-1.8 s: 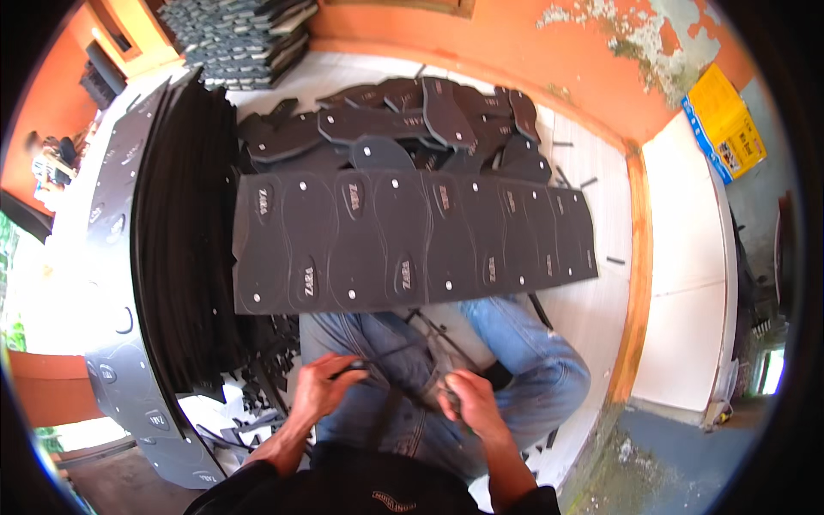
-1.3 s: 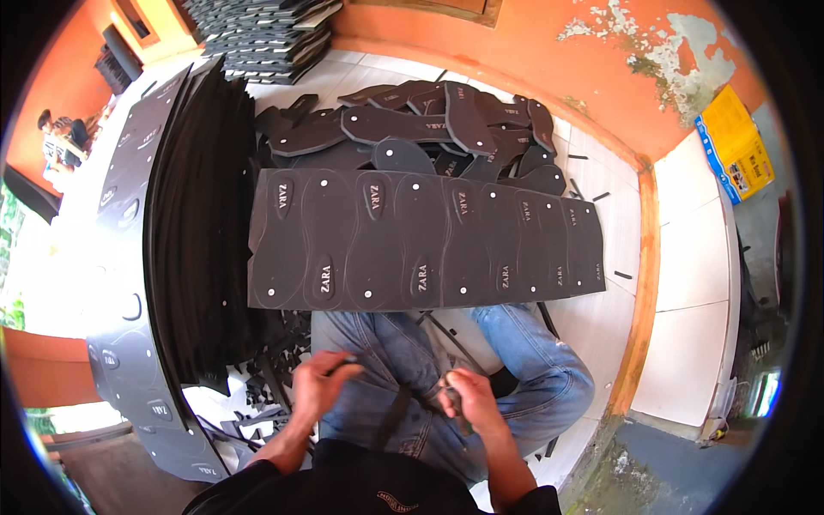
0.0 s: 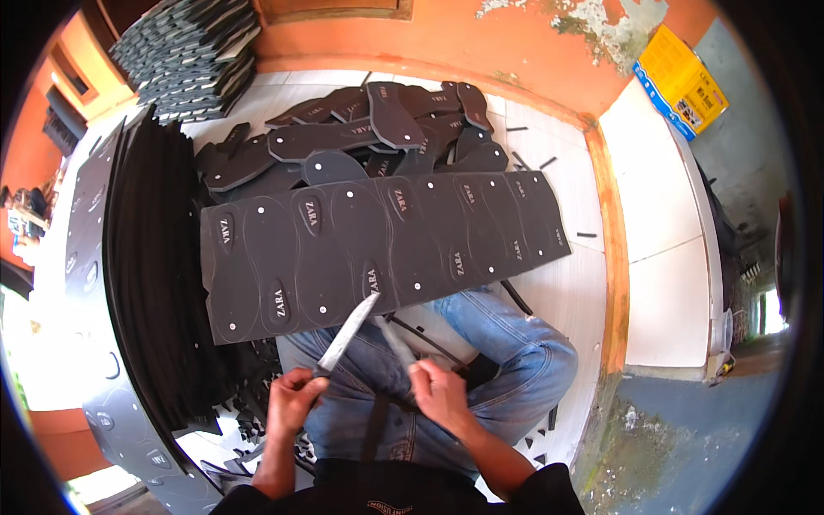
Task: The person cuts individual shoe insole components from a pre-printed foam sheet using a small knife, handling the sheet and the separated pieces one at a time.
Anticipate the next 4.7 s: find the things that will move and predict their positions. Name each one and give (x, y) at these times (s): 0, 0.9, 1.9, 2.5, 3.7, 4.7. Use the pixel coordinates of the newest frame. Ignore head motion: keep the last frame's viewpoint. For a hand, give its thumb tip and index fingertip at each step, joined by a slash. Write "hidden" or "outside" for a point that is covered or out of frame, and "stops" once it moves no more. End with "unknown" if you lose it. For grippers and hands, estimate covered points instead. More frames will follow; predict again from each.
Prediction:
green-handled knife: (402, 350) (458, 346) (478, 362) (446, 398) hidden hidden
dark-handled knife: (341, 340) (280, 410) hidden hidden hidden hidden
printed black foam sheet: (384, 251) (384, 251) (384, 293) (409, 311) (407, 315) (394, 312)
left hand: (326, 380)/(323, 380) (283, 436)/(281, 439) (392, 334)/(403, 342) (406, 350)/(409, 357) (417, 350)/(424, 373) (404, 354)/(411, 371)
right hand: (411, 368)/(414, 376) (457, 346)/(449, 347) (453, 390)/(457, 381) (441, 420)/(443, 412) (424, 354)/(428, 352) (425, 287)/(438, 286)

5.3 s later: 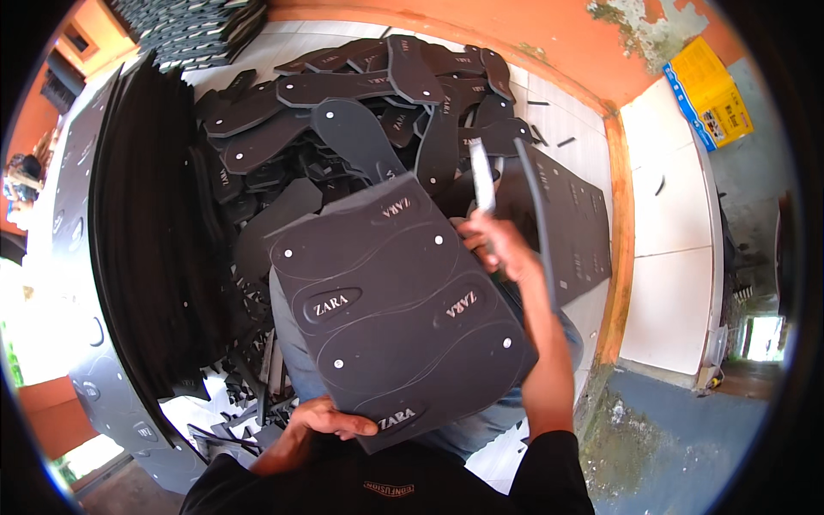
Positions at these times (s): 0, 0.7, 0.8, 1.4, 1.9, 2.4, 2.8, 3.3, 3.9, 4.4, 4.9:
green-handled knife: (484, 193) (492, 303) (488, 331) (497, 347) (475, 374) (465, 366) (464, 349) hidden hidden (461, 284) (539, 220)
printed black foam sheet: (397, 313) (365, 220) (363, 270) (371, 286) (381, 279) (368, 277) (362, 278) (362, 283) (355, 285) (362, 281) (402, 286)
printed black foam half-sheet: (566, 225) (542, 222) stops
left hand: (373, 425)/(364, 430) (367, 347)/(380, 321) (400, 348)/(412, 340) (429, 324)/(434, 340) (432, 318)/(438, 339) (423, 321)/(429, 342) (424, 328)/(426, 335) (428, 326)/(432, 345) (428, 345)/(431, 353) (432, 353)/(436, 365) (402, 409)/(405, 407)
right hand: (475, 211)/(466, 235) (446, 302)/(448, 315) (447, 327)/(445, 343) (468, 357)/(469, 372) (465, 382)/(474, 400) (458, 372)/(465, 381) (455, 351)/(459, 353) (431, 316)/(435, 310) (437, 278)/(438, 284) (455, 284)/(454, 292) (515, 225)/(497, 240)

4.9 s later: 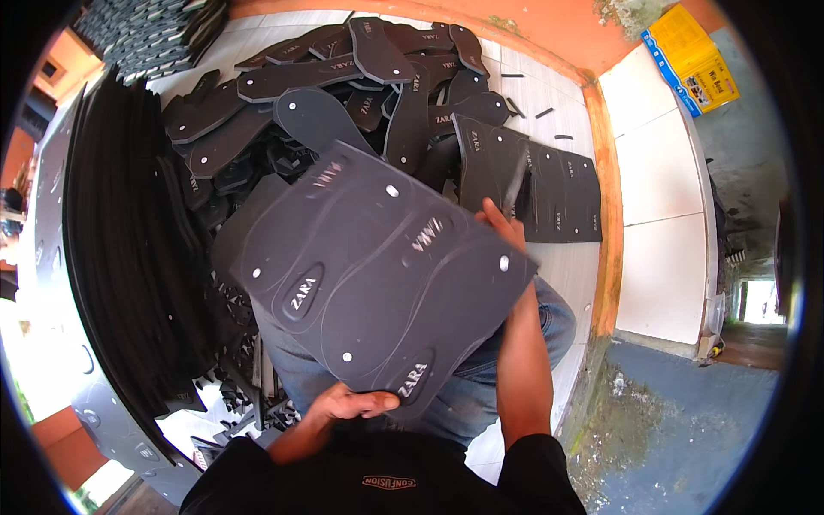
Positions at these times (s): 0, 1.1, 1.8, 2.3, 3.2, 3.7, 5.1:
green-handled knife: (514, 193) (475, 384) (453, 409) (448, 405) (434, 394) hidden hidden
printed black foam sheet: (376, 277) (430, 299) (425, 302) (420, 298) (414, 292) (404, 300) (409, 287)
left hand: (390, 404)/(394, 401) (375, 343)/(382, 339) (378, 345)/(383, 341) (375, 349)/(381, 342) (371, 353)/(378, 344) stops
right hand: (489, 200)/(472, 217) (465, 395)/(469, 395) (450, 429)/(447, 422) (444, 417)/(442, 415) (427, 392)/(429, 384) (413, 378)/(413, 350) (389, 325)/(393, 307)

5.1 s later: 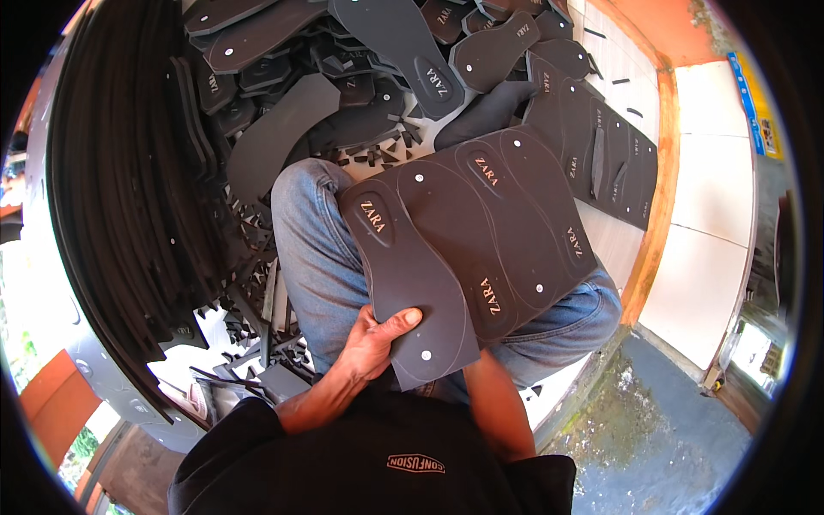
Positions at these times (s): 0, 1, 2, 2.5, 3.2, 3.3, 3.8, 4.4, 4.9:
green-handled knife: hidden (593, 253) (474, 324) (614, 269) (509, 313) (503, 309) (484, 329) (478, 330) (564, 291)
printed black foam sheet: (483, 238) (526, 203) stops
black foam ZARA insole: hidden (399, 309) (413, 347) (394, 169) (442, 232) (433, 237) (403, 292) (409, 352) (399, 127)
left hand: (415, 313)/(421, 302) (284, 274)/(351, 274) (446, 280)/(430, 286) (313, 201)/(320, 195) (494, 278)/(491, 276) (480, 294)/(479, 291) (372, 200)/(383, 203) (454, 288)/(453, 285) (371, 213)/(365, 189)
right hand: (434, 271)/(439, 248) (529, 276)/(524, 273) (466, 331)/(479, 340) (573, 264)/(569, 286) (504, 327)/(510, 342) (499, 307)/(504, 318) (454, 356)/(455, 361) (468, 325)/(483, 341) (535, 295)/(535, 317)

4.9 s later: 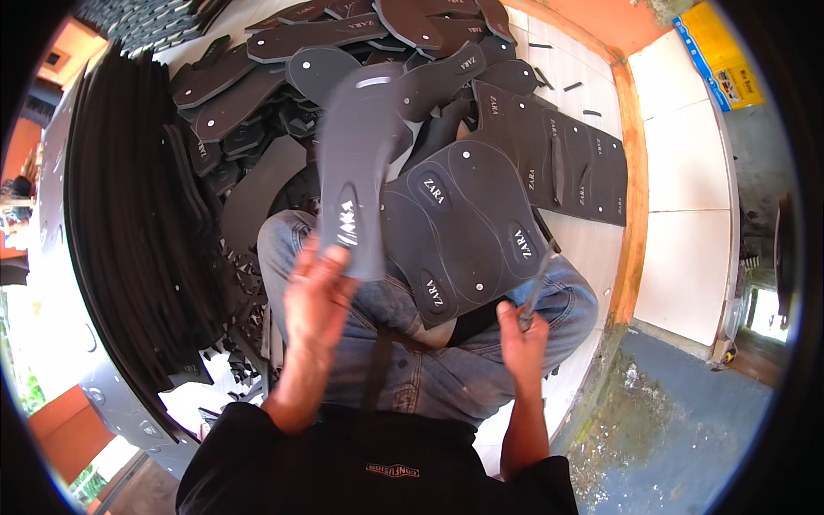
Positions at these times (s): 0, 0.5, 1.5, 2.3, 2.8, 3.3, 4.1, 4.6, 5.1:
green-handled knife: (533, 297) (483, 332) (497, 289) (496, 334) (466, 350) (470, 349) (456, 326) hidden hidden
printed black foam sheet: (463, 229) (463, 229) (467, 225) (426, 246) (423, 233) (416, 230) (410, 231) stops
black foam ZARA insole: (357, 174) (403, 266) (393, 19) stops
left hand: (332, 249)/(328, 230) (440, 301)/(441, 295) (382, 244)/(379, 239) (405, 293)/(410, 296) (405, 283)/(415, 301) (405, 285)/(413, 303) (409, 290)/(417, 310) (414, 289)/(420, 315) (412, 287)/(418, 318)
right hand: (503, 306)/(509, 328) (481, 346)/(489, 363) (480, 300)/(481, 307) (470, 359)/(474, 359) (467, 378)/(465, 371) (472, 370)/(473, 370) (451, 333)/(453, 330) (422, 315)/(426, 296) (415, 301)/(419, 289)

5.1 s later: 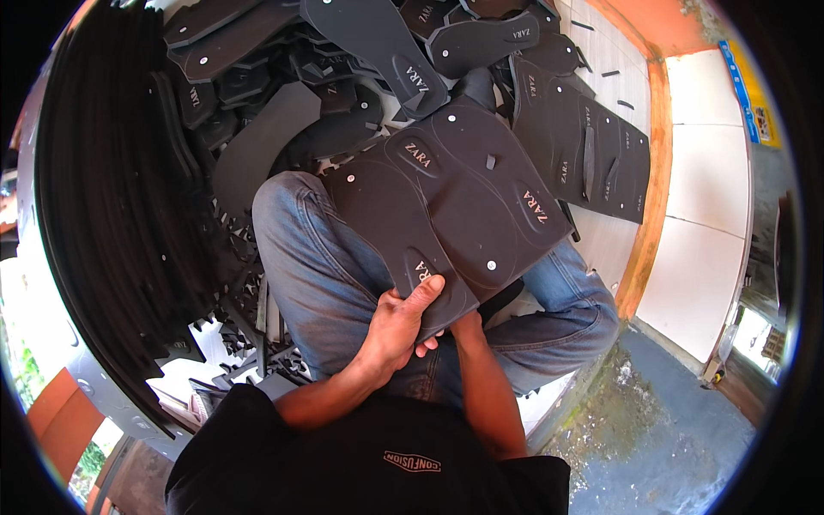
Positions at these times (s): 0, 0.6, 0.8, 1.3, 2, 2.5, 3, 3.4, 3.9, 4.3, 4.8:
green-handled knife: hidden hidden hidden (399, 136) (472, 332) (448, 268) (503, 312) (482, 311) (502, 298) (461, 318) (484, 262)
printed black foam sheet: (451, 216) (446, 220) (447, 220) (470, 210) stops
black foam ZARA insole: hidden hidden hidden (347, 277) (405, 363) (421, 368) (426, 213) (411, 239) (401, 282) (395, 362) (402, 362)
left hand: (440, 274)/(439, 305) (422, 286)/(423, 316) (416, 291)/(419, 317) (363, 360)/(362, 367) (411, 276)/(405, 272) (423, 287)/(411, 276) (452, 268)/(451, 263) (449, 290)/(449, 285) (376, 253)/(386, 245) (410, 266)/(411, 273) (410, 266)/(400, 257)
right hand: (431, 280)/(434, 266) (432, 245)/(431, 236) (433, 230)/(430, 223) (381, 181)/(368, 196) (461, 337)/(481, 351) (442, 275)/(457, 277) (493, 321)/(498, 338) (477, 319)/(485, 330) (460, 334)/(461, 340) (452, 332)/(471, 347) (475, 271)/(483, 285)

